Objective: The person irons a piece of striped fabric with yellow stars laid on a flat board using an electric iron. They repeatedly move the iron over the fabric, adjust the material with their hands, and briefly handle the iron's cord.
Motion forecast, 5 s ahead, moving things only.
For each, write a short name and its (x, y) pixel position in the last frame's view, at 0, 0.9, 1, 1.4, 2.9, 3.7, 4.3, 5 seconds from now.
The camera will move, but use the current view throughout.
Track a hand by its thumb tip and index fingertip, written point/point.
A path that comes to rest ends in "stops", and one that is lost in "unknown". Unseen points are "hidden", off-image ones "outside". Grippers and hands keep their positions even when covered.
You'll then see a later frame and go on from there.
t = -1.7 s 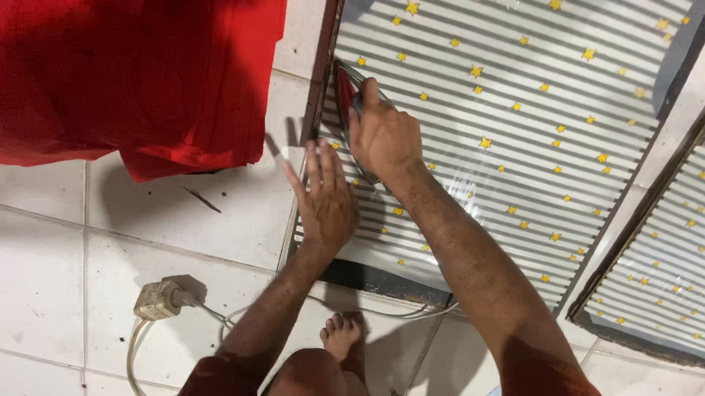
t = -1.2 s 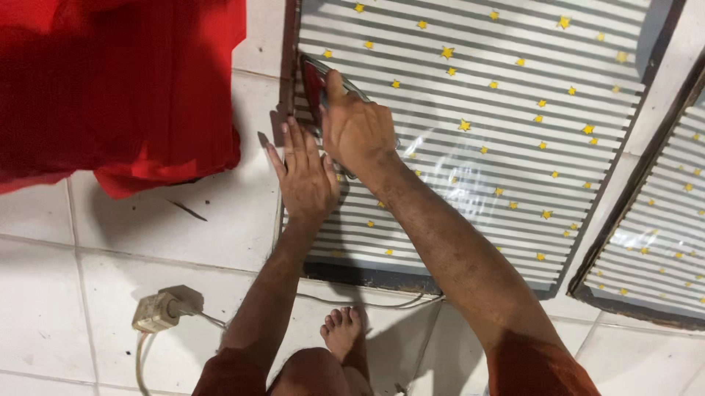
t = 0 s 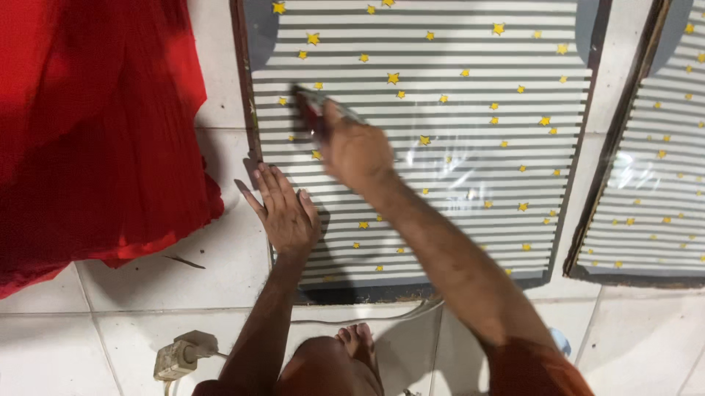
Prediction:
electric iron: (328, 126) (381, 143) (383, 145) (535, 132) (329, 93) (439, 61) (275, 29) outside
left hand: (303, 192)/(274, 167) (306, 190)/(278, 166) (305, 191)/(278, 167) (314, 194)/(280, 169) (304, 196)/(284, 167) (308, 196)/(281, 166) (324, 142)/(288, 110) (326, 138)/(290, 108)
right hand: (324, 151)/(328, 113) (365, 154)/(381, 126) (359, 155)/(368, 136) (540, 106)/(564, 100) (320, 83)/(341, 64) (439, 34)/(462, 15) (263, 42)/(264, 1) outside

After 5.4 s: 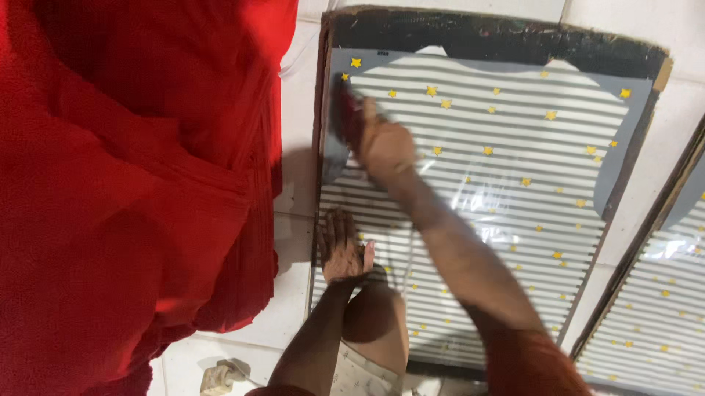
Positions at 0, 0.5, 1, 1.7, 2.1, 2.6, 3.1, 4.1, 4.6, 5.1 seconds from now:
electric iron: (363, 126) (457, 129) (454, 127) (388, 108) (383, 108) (449, 107) (600, 123) (619, 164) (547, 212) (552, 243)
left hand: (374, 241)/(349, 214) (372, 241)/(349, 213) (389, 175)/(364, 142) (376, 167)/(354, 136) (371, 171)/(349, 138) (373, 167)/(355, 138) (376, 167)/(356, 138) (385, 167)/(369, 140) (392, 172)/(373, 144) (385, 170)/(369, 143)
right hand: (371, 131)/(374, 114) (451, 116)/(468, 106) (453, 113)/(476, 102) (372, 122)/(377, 100) (369, 143)/(378, 98) (437, 102)/(451, 74) (617, 91)/(648, 89) (635, 140)/(652, 140) (531, 213)/(547, 208) (542, 243)/(558, 233)

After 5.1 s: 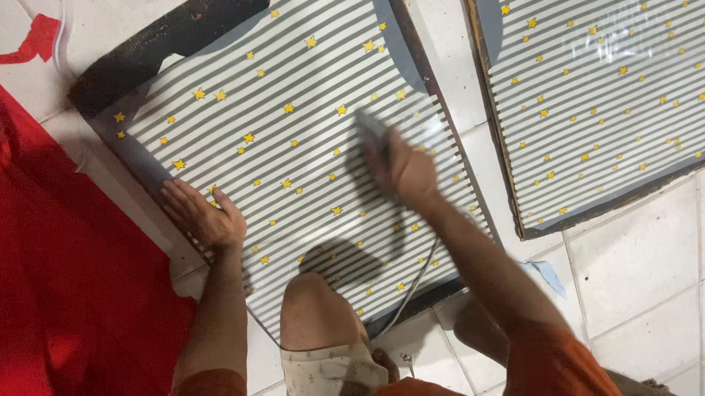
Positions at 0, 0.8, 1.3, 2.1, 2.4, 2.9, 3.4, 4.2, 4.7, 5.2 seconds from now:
electric iron: (381, 152) (401, 188) (450, 210) (482, 239) (504, 230) (374, 334) outside outside stops
clear plastic film sheet: (303, 165) (303, 165) (303, 165) (303, 165) (303, 165) (303, 165) (303, 165) (303, 165) (303, 165) (371, 235)
left hand: (213, 190)/(175, 179) (217, 194)/(182, 188) (213, 194)/(178, 188) (220, 188)/(174, 187) (337, 264)/(306, 245) (372, 388)/(375, 373) outside outside (305, 367)/(287, 367) (305, 367)/(285, 364)
right hand: (371, 159)/(382, 140) (393, 187)/(401, 174) (439, 204)/(451, 204) (476, 238)/(490, 230) (509, 218)/(524, 210) (386, 364)/(376, 355) outside/(380, 376) (404, 350)/(395, 344) (398, 346)/(390, 342) (380, 358)/(369, 355)

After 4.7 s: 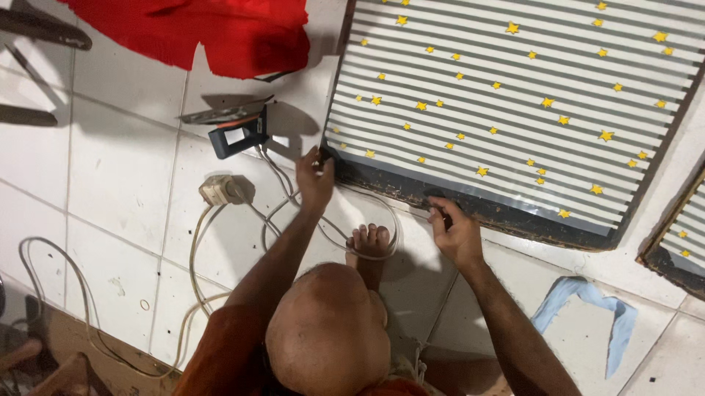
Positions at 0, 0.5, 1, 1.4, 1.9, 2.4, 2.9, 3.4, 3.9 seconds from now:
clear plastic film sheet: (507, 110) (488, 111) (487, 113) (489, 114) (497, 118) (503, 116) (513, 104) (507, 104) (486, 115)
left hand: (330, 162)/(316, 149) (333, 156)/(322, 137) (333, 150)/(334, 129) (356, 144)/(341, 116) (366, 153)/(342, 122) (364, 151)/(341, 120) (364, 151)/(341, 119) (364, 149)/(342, 117) (324, 137)/(315, 110)
right hand: (434, 211)/(430, 201) (408, 203)/(402, 192) (361, 176)/(369, 147) (376, 145)/(379, 141) (417, 117)/(419, 116) (457, 91)/(458, 90) (498, 76)/(505, 78) (499, 69)/(503, 72) (584, 116)/(584, 113)

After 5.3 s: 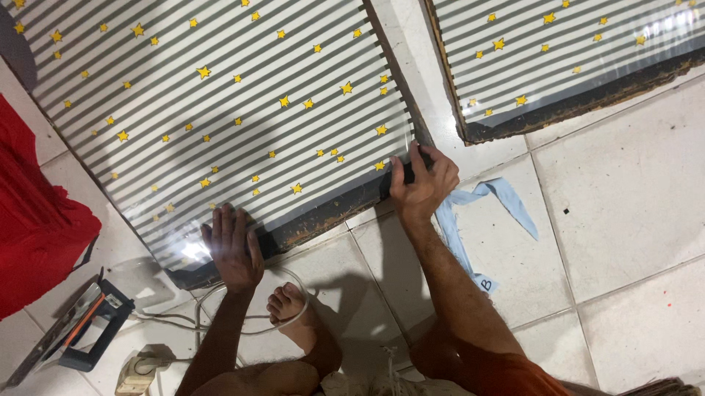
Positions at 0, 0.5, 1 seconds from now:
right hand: (392, 157)/(410, 145) (380, 158)/(384, 153) (329, 157)/(327, 153)

